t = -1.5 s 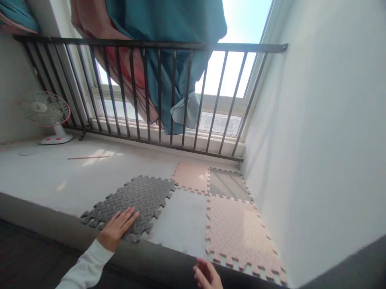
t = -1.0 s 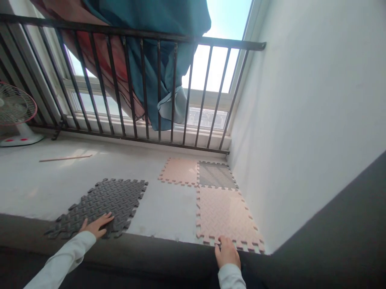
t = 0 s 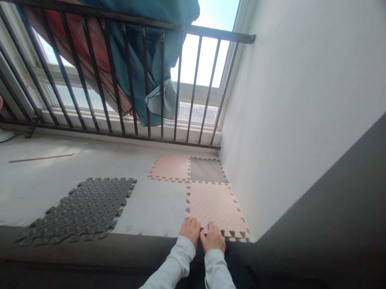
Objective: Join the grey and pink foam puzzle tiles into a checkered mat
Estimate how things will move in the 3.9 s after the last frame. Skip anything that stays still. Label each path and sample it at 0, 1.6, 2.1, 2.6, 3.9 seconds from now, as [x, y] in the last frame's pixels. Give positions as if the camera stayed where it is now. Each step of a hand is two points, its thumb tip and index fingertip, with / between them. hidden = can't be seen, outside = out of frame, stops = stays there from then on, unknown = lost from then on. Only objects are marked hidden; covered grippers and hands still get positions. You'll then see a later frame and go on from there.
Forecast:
left hand: [198, 229]/[199, 224] [193, 189]/[192, 185] [195, 191]/[196, 190] unknown
right hand: [205, 231]/[207, 225] [195, 226]/[192, 220] [197, 226]/[192, 219] [200, 228]/[194, 228] [198, 228]/[194, 234]

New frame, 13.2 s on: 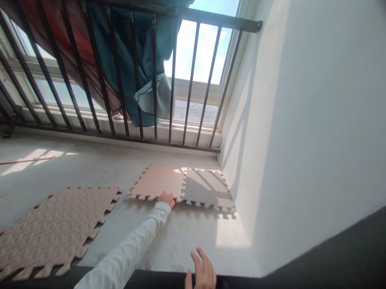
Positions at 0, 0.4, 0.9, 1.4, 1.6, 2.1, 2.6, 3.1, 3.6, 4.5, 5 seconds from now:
pink foam puzzle tile: [159, 183] [142, 225] [134, 235] [136, 229] [136, 230] [135, 232] [133, 234] [127, 227] [43, 176] [34, 235] [39, 233]
grey foam puzzle tile: [207, 189] [214, 225] [213, 235] stops
left hand: [171, 201]/[171, 200] [162, 257]/[164, 252] [156, 273]/[160, 260] [169, 269]/[171, 246] [168, 269]/[170, 246] [169, 257]/[169, 246] [167, 246]/[167, 241] [153, 228]/[156, 219] outside [76, 257]/[88, 244] [74, 254]/[87, 242]

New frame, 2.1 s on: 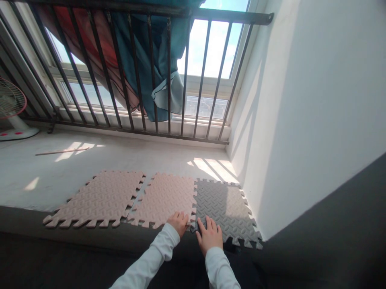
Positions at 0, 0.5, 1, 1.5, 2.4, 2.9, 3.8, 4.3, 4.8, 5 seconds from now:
pink foam puzzle tile: [166, 199] [165, 198] [165, 190] [106, 155] [99, 196] [101, 196] [100, 196] [99, 196] [92, 200] [92, 200]
left hand: [189, 223]/[188, 217] [187, 215]/[186, 212] [178, 198]/[178, 193] [72, 160]/[74, 159] [122, 218]/[128, 211] [120, 216]/[127, 210] [129, 213]/[129, 215] [124, 215]/[128, 216] [201, 245]/[207, 226] [210, 231]/[212, 226]
right hand: [197, 232]/[198, 219] [197, 232]/[198, 219] [197, 231]/[198, 219] [199, 232]/[198, 219] [200, 231]/[198, 219] [199, 231]/[199, 219] [199, 231]/[199, 219] [198, 232]/[199, 220] [217, 231]/[219, 218] [238, 235]/[239, 226]

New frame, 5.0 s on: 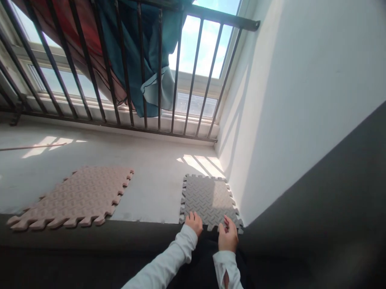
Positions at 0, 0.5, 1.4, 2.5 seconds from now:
grey foam puzzle tile: [209, 201] [208, 200] [133, 167] [83, 193]
left hand: [198, 222]/[200, 217] [196, 222]/[199, 217] [108, 188]/[121, 177] [40, 224]/[70, 208]
right hand: [223, 223]/[224, 215] [218, 227]/[218, 219] [216, 219]/[218, 210] [210, 217]/[211, 212]

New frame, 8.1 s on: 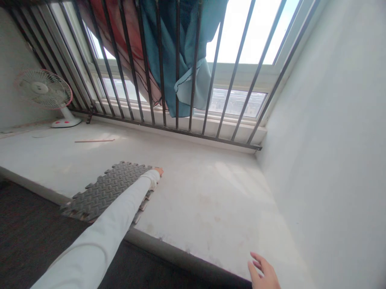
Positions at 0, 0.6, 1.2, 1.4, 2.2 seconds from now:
grey foam puzzle tile: hidden [120, 191] [124, 182] [195, 216] [219, 229]
right hand: [250, 261]/[250, 254] [252, 264]/[250, 256] [261, 284]/[258, 270] [273, 282]/[274, 267] [263, 279]/[261, 272]

